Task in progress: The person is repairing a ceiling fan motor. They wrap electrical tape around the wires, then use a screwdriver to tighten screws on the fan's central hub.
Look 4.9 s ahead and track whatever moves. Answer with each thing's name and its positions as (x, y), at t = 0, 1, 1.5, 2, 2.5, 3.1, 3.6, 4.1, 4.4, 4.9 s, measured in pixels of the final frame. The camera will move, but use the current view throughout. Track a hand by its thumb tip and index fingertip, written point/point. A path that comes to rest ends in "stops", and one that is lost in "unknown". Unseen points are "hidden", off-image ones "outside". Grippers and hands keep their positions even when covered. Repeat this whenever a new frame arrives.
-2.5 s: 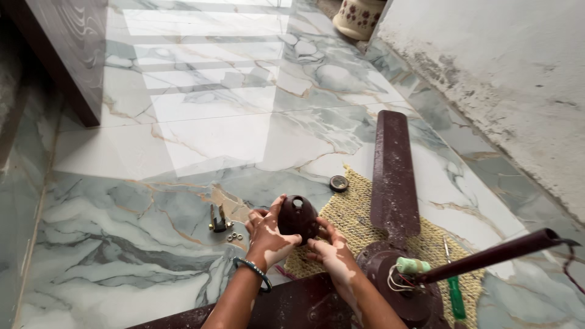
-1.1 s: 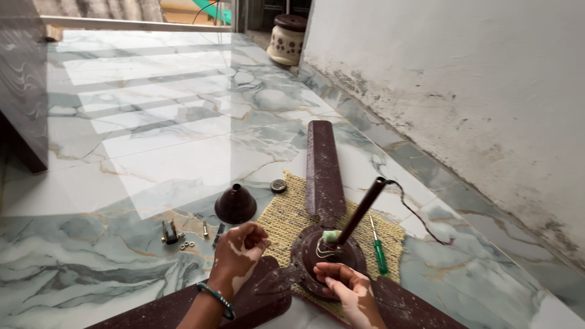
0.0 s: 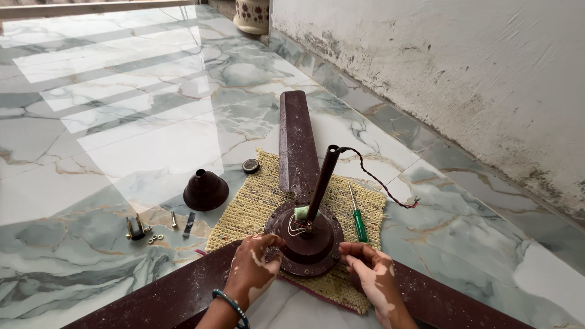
light green cylindrical capacitor: (303, 212) (303, 212) (303, 212) (303, 212) (303, 212) (304, 230) (297, 230) stops
left hand: (277, 257)/(281, 244) (260, 231)/(258, 203) (272, 241)/(269, 212) (286, 248)/(288, 225) (270, 241)/(273, 228) (291, 243)/(294, 231) (295, 237)/(287, 224) (296, 233)/(286, 220) (299, 231)/(285, 219) (297, 230)/(286, 224)
right hand: (350, 257)/(342, 247) (303, 199)/(309, 197) (303, 203)/(305, 189) (302, 199)/(302, 191) (329, 223)/(329, 212) (317, 237)/(317, 227) (311, 246)/(312, 237) (316, 238)/(318, 234) (316, 233)/(314, 235) (306, 229)/(303, 236)

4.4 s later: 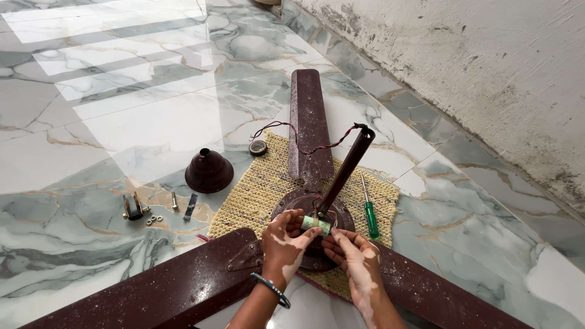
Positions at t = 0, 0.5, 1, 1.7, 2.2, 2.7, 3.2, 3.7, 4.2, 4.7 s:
light green cylindrical capacitor: (315, 226) (318, 224) (325, 223) (346, 214) (339, 214) (330, 218) (318, 213) (317, 215) (321, 217) (328, 218)
left hand: (319, 229)/(303, 214) (317, 227)/(305, 220) (314, 227)/(305, 218) (310, 221)/(304, 213) (309, 221)/(303, 216) (301, 234)/(300, 220) (303, 233)/(298, 223) (303, 232)/(297, 225) (312, 226)/(304, 218) (307, 226)/(306, 218)
right hand: (337, 232)/(334, 233) (327, 227)/(321, 233) (326, 229)/(324, 234) (324, 229)/(330, 231) (319, 227)/(335, 229) (315, 243)/(328, 228) (315, 235)/(321, 220) (315, 237)/(321, 220) (326, 243)/(336, 241) (327, 229)/(333, 227)

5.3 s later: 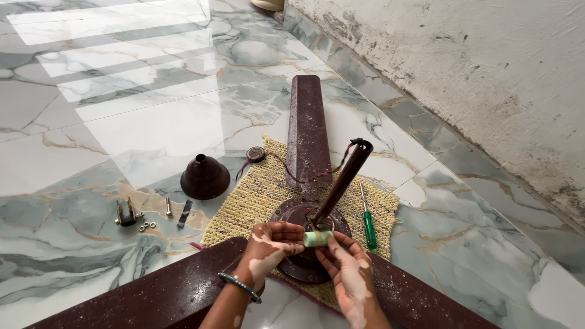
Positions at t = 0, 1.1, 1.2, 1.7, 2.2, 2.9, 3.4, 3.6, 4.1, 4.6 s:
left hand: (301, 245)/(302, 230) (318, 246)/(311, 237) (316, 243)/(311, 236) (300, 233)/(301, 227) (299, 232)/(299, 224) (300, 236)/(299, 225) (312, 242)/(304, 231) (308, 239)/(302, 231) (306, 238)/(305, 232) (306, 238)/(307, 234)
right hand: (333, 240)/(332, 236) (334, 238)/(336, 235) (342, 238)/(337, 234) (333, 237)/(333, 231) (330, 237)/(330, 231) (312, 252)/(326, 235) (316, 250)/(326, 239) (318, 252)/(327, 240) (322, 254)/(330, 242) (327, 254)/(332, 239)

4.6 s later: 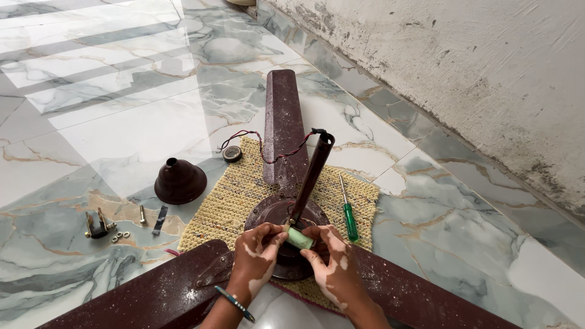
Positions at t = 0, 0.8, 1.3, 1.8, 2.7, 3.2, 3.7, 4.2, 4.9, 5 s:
light green cylindrical capacitor: (299, 239) (309, 242) (311, 240) (323, 232) (321, 232) (321, 232) (321, 232) (321, 232) (323, 227) (323, 227)
left hand: (283, 235)/(284, 231) (276, 232)/(276, 223) (278, 238)/(273, 227) (277, 238)/(275, 232) (275, 238)/(272, 229) (225, 233)/(226, 228) (232, 232)/(232, 231) (270, 237)/(268, 229) (280, 227)/(281, 218) (281, 224)/(282, 216)
right hand: (302, 250)/(307, 234) (322, 246)/(317, 235) (307, 247)/(326, 228) (309, 248)/(319, 240) (280, 263)/(291, 232) (206, 216)/(202, 209) (173, 212)/(178, 210) (304, 242)/(306, 235) (311, 225)/(309, 216) (308, 224)/(308, 217)

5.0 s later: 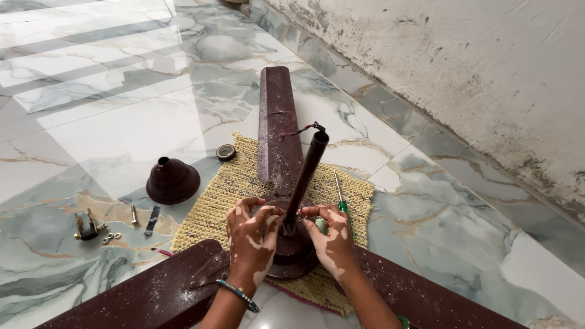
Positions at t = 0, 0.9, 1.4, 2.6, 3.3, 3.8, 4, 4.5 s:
left hand: (278, 222)/(278, 214) (277, 223)/(278, 213) (275, 223)/(275, 213) (263, 213)/(262, 218) (292, 240)/(286, 243) (483, 320)/(481, 316) (488, 328)/outside (465, 320)/(490, 322)
right hand: (305, 222)/(305, 215) (303, 226)/(302, 214) (301, 223)/(300, 213) (327, 219)/(335, 236) (396, 265)/(395, 250) (536, 318)/(529, 304) outside outside

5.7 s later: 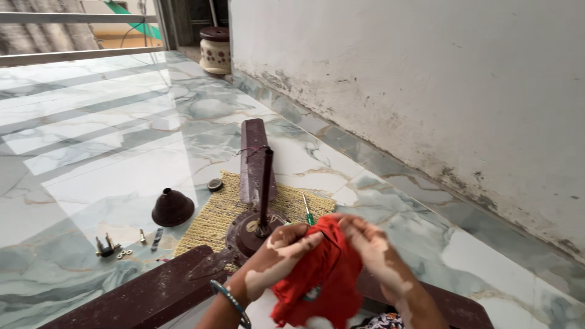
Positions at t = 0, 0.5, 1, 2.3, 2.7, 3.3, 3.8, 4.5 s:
red cloth: (320, 272) (285, 250) (281, 261) (279, 311) stops
green-handled screwdriver: (309, 214) (309, 214) (309, 214) (309, 214) (302, 215) (313, 205) (277, 223) (243, 224)
left hand: (318, 239)/(308, 252) (265, 221)/(263, 220) (263, 236)/(267, 237) (253, 258)/(259, 252) (251, 255)/(257, 251) (244, 249)/(248, 246) (217, 263)/(222, 259) (212, 257)/(215, 249)
right hand: (344, 224)/(334, 222) (302, 237)/(298, 232) (294, 231)/(310, 229) (291, 236)/(296, 228) (296, 233)/(300, 231) (318, 205)/(325, 200) (286, 208)/(294, 210) (248, 210)/(253, 208)

